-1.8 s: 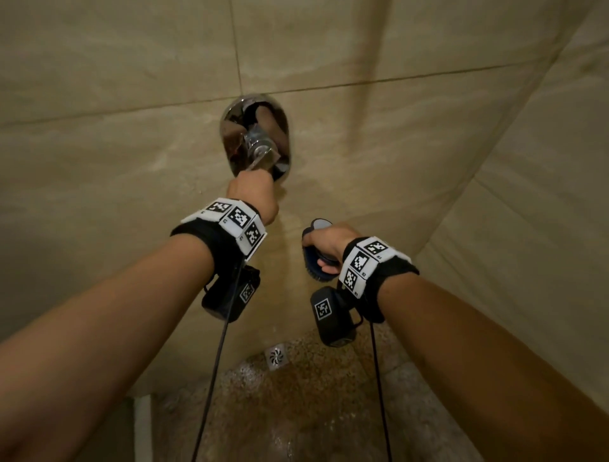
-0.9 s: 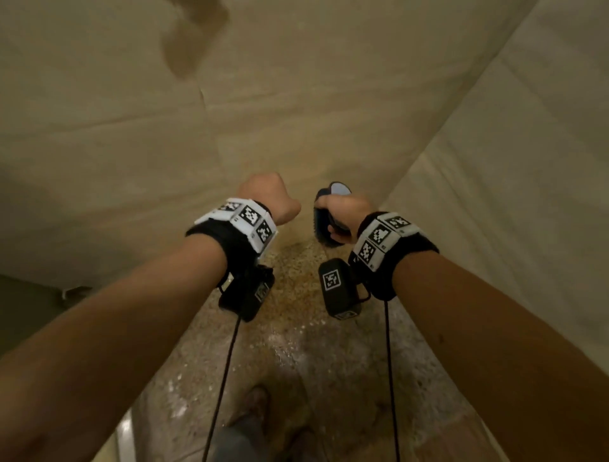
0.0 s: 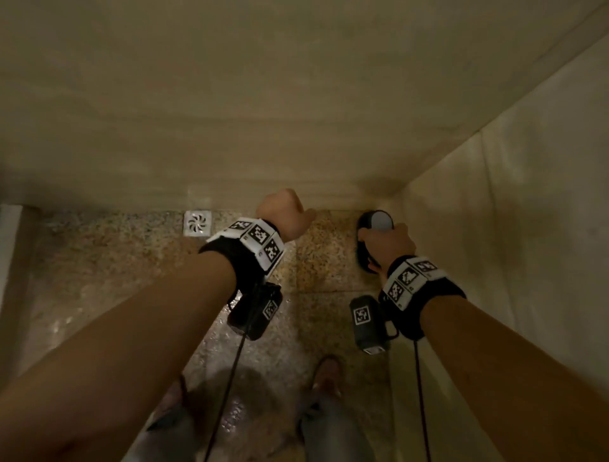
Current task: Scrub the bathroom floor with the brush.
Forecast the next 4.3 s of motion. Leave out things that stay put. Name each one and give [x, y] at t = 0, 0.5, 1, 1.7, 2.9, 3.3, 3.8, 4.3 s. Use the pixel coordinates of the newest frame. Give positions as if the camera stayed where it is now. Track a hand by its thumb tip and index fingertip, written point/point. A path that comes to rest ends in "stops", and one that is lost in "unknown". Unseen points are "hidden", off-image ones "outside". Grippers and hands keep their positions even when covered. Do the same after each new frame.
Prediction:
dark blue scrub brush with gray top: [374, 238] [364, 234] [371, 229] [287, 219] [298, 235] [298, 243] [342, 252] [364, 265]
left hand: [316, 209]/[299, 225] [314, 222]/[309, 229] [308, 224]/[302, 234] [256, 226]/[250, 235] [273, 234]/[266, 244] [276, 238]/[268, 248] [291, 241]/[281, 251] [300, 247]/[290, 255]
right hand: [359, 231]/[391, 227] [353, 230]/[378, 227] [358, 218]/[381, 227] [279, 218]/[291, 215] [289, 234]/[303, 230] [290, 244]/[301, 237] [330, 250]/[345, 246] [353, 260]/[370, 259]

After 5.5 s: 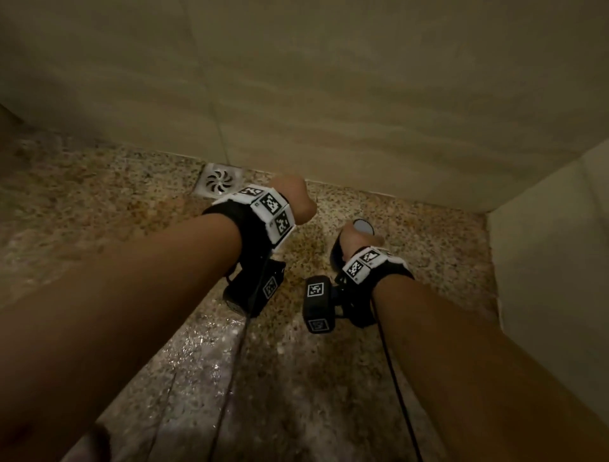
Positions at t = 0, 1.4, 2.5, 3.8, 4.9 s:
dark blue scrub brush with gray top: [354, 240] [498, 369] [331, 294] [360, 306] [348, 320]
left hand: [308, 201]/[294, 202] [436, 328]/[428, 330] [338, 277]/[327, 282] [359, 298]/[343, 283] [345, 317]/[335, 321]
right hand: [350, 220]/[367, 236] [488, 356]/[528, 372] [321, 301]/[334, 283] [350, 305]/[360, 291] [334, 329]/[359, 317]

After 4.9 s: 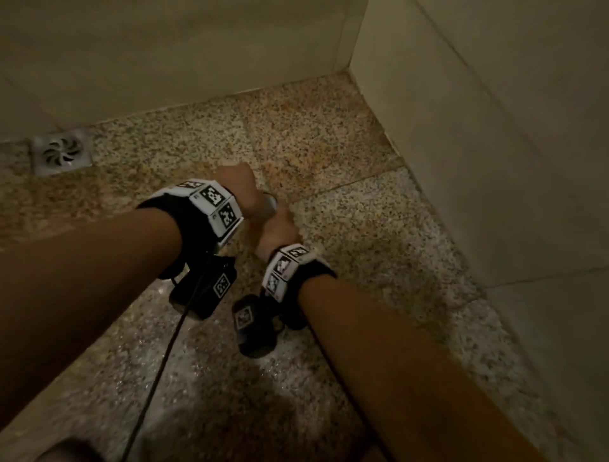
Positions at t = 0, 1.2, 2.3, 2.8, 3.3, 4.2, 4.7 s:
dark blue scrub brush with gray top: [270, 206] [391, 284] [377, 312] [318, 288] [444, 388] [534, 432] [474, 384]
left hand: [258, 193]/[246, 196] [248, 220]/[229, 225] [269, 238]/[250, 242] [286, 261]/[263, 264] [373, 300]/[352, 309] [407, 335]/[399, 346] [383, 313]/[375, 323]
right hand: [261, 219]/[280, 200] [380, 262]/[421, 278] [355, 298]/[410, 305] [298, 278]/[334, 280] [430, 369]/[478, 394] [512, 433]/[562, 444] [445, 380]/[490, 384]

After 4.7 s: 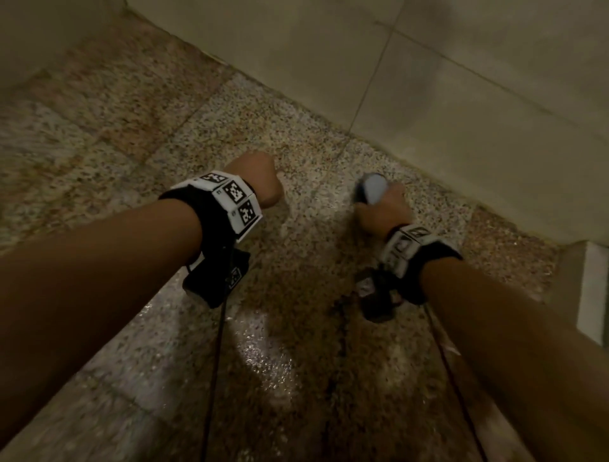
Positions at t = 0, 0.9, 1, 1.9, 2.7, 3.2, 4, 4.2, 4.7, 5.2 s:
dark blue scrub brush with gray top: [373, 194] [329, 199] [319, 209] [234, 240] [82, 249] [80, 231] [90, 235] [81, 264] [58, 282] [163, 229]
left hand: [274, 179]/[264, 183] [193, 197]/[168, 212] [208, 195]/[187, 204] [1, 274]/outside outside outside outside outside outside [40, 268]/[20, 287]
right hand: [353, 204]/[384, 189] [311, 213]/[350, 190] [308, 221]/[341, 199] [209, 251]/[260, 229] [64, 265]/[111, 222] [62, 251]/[98, 213] [71, 250]/[104, 212] [63, 282]/[96, 240] [49, 295]/[66, 249] [140, 238]/[186, 207]

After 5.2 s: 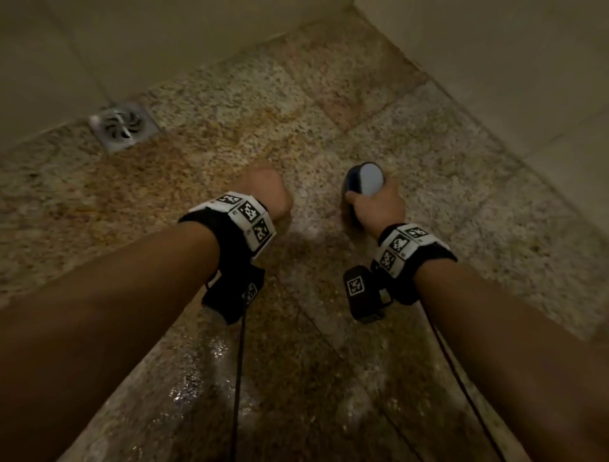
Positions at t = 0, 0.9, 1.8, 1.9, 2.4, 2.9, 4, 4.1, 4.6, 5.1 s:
dark blue scrub brush with gray top: [364, 191] [434, 254] [451, 371] [406, 339] [382, 330] [320, 259] [188, 264] [187, 277] [280, 299] [475, 387]
left hand: [283, 189]/[271, 198] [363, 215]/[355, 223] [437, 276]/[427, 283] [415, 282]/[408, 290] [331, 247]/[329, 256] [301, 204]/[286, 222] [217, 175]/[191, 190] [211, 192]/[185, 208] [210, 268]/[178, 306] [403, 303]/[393, 344]
right hand: [351, 192]/[385, 179] [418, 249]/[444, 237] [431, 352]/[448, 372] [386, 324]/[401, 331] [377, 351]/[371, 301] [312, 280]/[314, 243] [177, 286]/[174, 247] [182, 293]/[179, 263] [254, 319]/[293, 272] [458, 373]/[480, 377]

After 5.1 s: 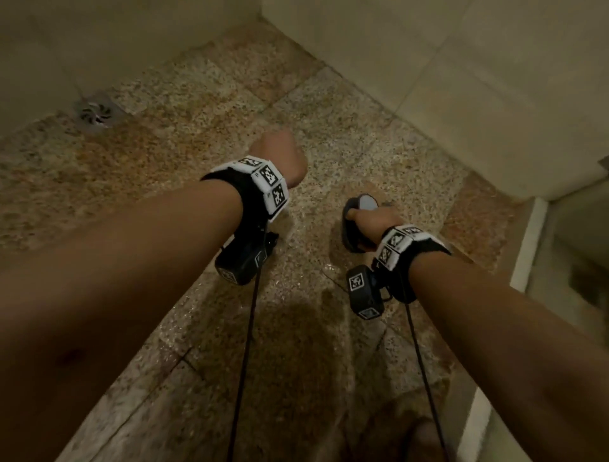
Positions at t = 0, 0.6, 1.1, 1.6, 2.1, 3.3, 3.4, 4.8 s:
dark blue scrub brush with gray top: [360, 221] [325, 239] [327, 248] [324, 284] [334, 217] [313, 120] [316, 94] [194, 95]
left hand: [296, 153]/[287, 156] [326, 222]/[324, 227] [301, 225]/[297, 227] [285, 220]/[277, 224] [261, 214]/[253, 224] [282, 55]/[278, 48] [299, 30]/[297, 25] [188, 99]/[195, 91]
right hand: [346, 210]/[365, 220] [312, 246]/[327, 243] [317, 252]/[341, 245] [331, 299]/[320, 278] [324, 224]/[335, 215] [299, 111]/[331, 120] [305, 77]/[330, 98] [179, 96]/[190, 103]

